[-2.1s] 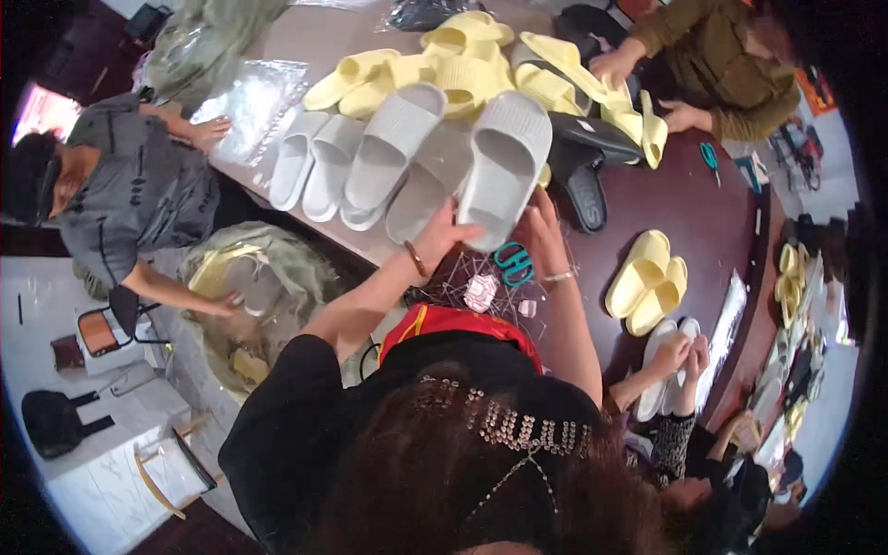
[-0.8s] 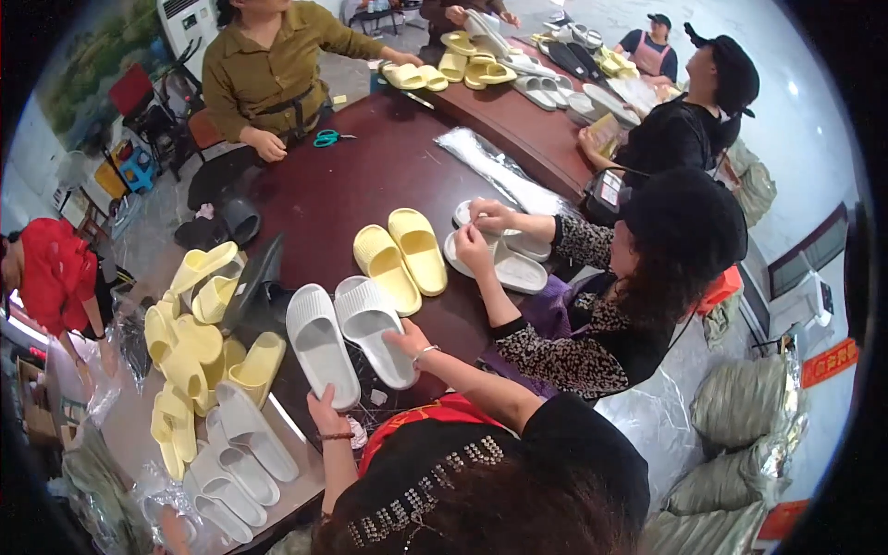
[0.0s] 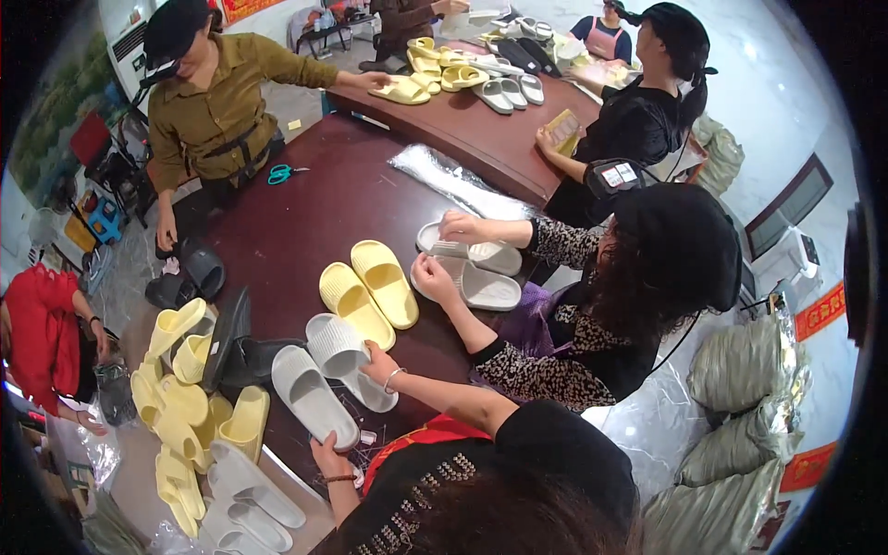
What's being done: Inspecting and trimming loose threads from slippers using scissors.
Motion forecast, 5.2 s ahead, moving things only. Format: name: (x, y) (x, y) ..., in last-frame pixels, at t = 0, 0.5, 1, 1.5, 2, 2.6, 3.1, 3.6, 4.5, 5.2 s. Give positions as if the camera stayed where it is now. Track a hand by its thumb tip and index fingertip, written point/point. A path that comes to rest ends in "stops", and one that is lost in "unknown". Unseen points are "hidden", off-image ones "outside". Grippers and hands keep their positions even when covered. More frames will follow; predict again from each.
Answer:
light grey slipper: (350, 361) (345, 353) (347, 356) (314, 355) (319, 365) (298, 342) (287, 373) (302, 388) (307, 401) (303, 386)
light grey slipper: (314, 397) (313, 392) (313, 393) (281, 386) (278, 378) (348, 343) (344, 361) (339, 387) (331, 388) (331, 380)
left hand: (332, 433)/(320, 424) (332, 431)/(320, 421) (333, 431)/(320, 422) (315, 437)/(295, 425) (328, 436)/(297, 425) (324, 439)/(314, 427) (305, 437)/(296, 422) (325, 436)/(320, 423) (332, 442)/(326, 432) (333, 452)/(331, 444)
right hand: (360, 367)/(365, 339) (349, 390)/(345, 372) (336, 383)/(328, 365) (316, 395)/(309, 360) (296, 361)/(291, 347) (334, 329)/(316, 326) (330, 357)/(315, 346) (309, 359)/(295, 344) (306, 378)/(298, 370) (296, 371)/(296, 352)

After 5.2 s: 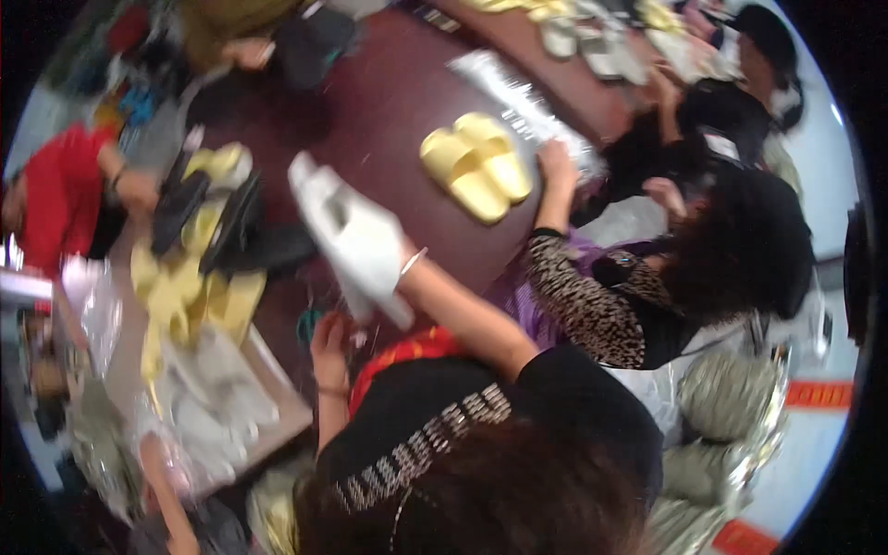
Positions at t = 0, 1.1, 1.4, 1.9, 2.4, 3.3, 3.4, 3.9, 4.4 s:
light grey slipper: (327, 243) (382, 191) (363, 197) (443, 204) (440, 207) (430, 209) (439, 203) stops
light grey slipper: (361, 243) (445, 206) (422, 209) (405, 235) (404, 240) (397, 248) (401, 242) stops
teal-handled scissors: (308, 325) (308, 325) (308, 325) (308, 325) (315, 302) (292, 323) (301, 311) (315, 315) (393, 294)
left hand: (339, 326)/(339, 316) (355, 270)/(349, 249) (353, 282)/(346, 265) (315, 317)/(302, 304) (315, 312)/(300, 302) (285, 324)/(288, 311) (299, 312)/(296, 297) (343, 309)/(331, 284) (410, 309)/(411, 276)
right hand: (325, 223)/(330, 203) (422, 205)/(404, 202) (420, 196)/(409, 186) (420, 216)/(421, 209) (409, 223)/(419, 213) (416, 237)/(414, 224) (426, 228)/(424, 218) (430, 232)/(429, 223) (445, 243)/(443, 238)

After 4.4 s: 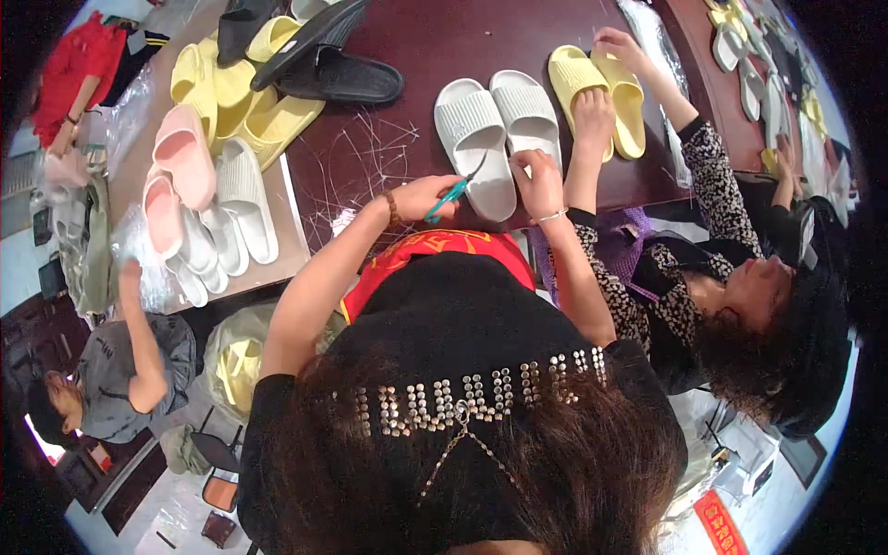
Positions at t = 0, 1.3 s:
teal-handled scissors: (452, 194) (259, 196)
left hand: (456, 217)/(467, 185) (270, 190)/(262, 176)
right hand: (516, 168)/(517, 162) (327, 244)/(320, 236)

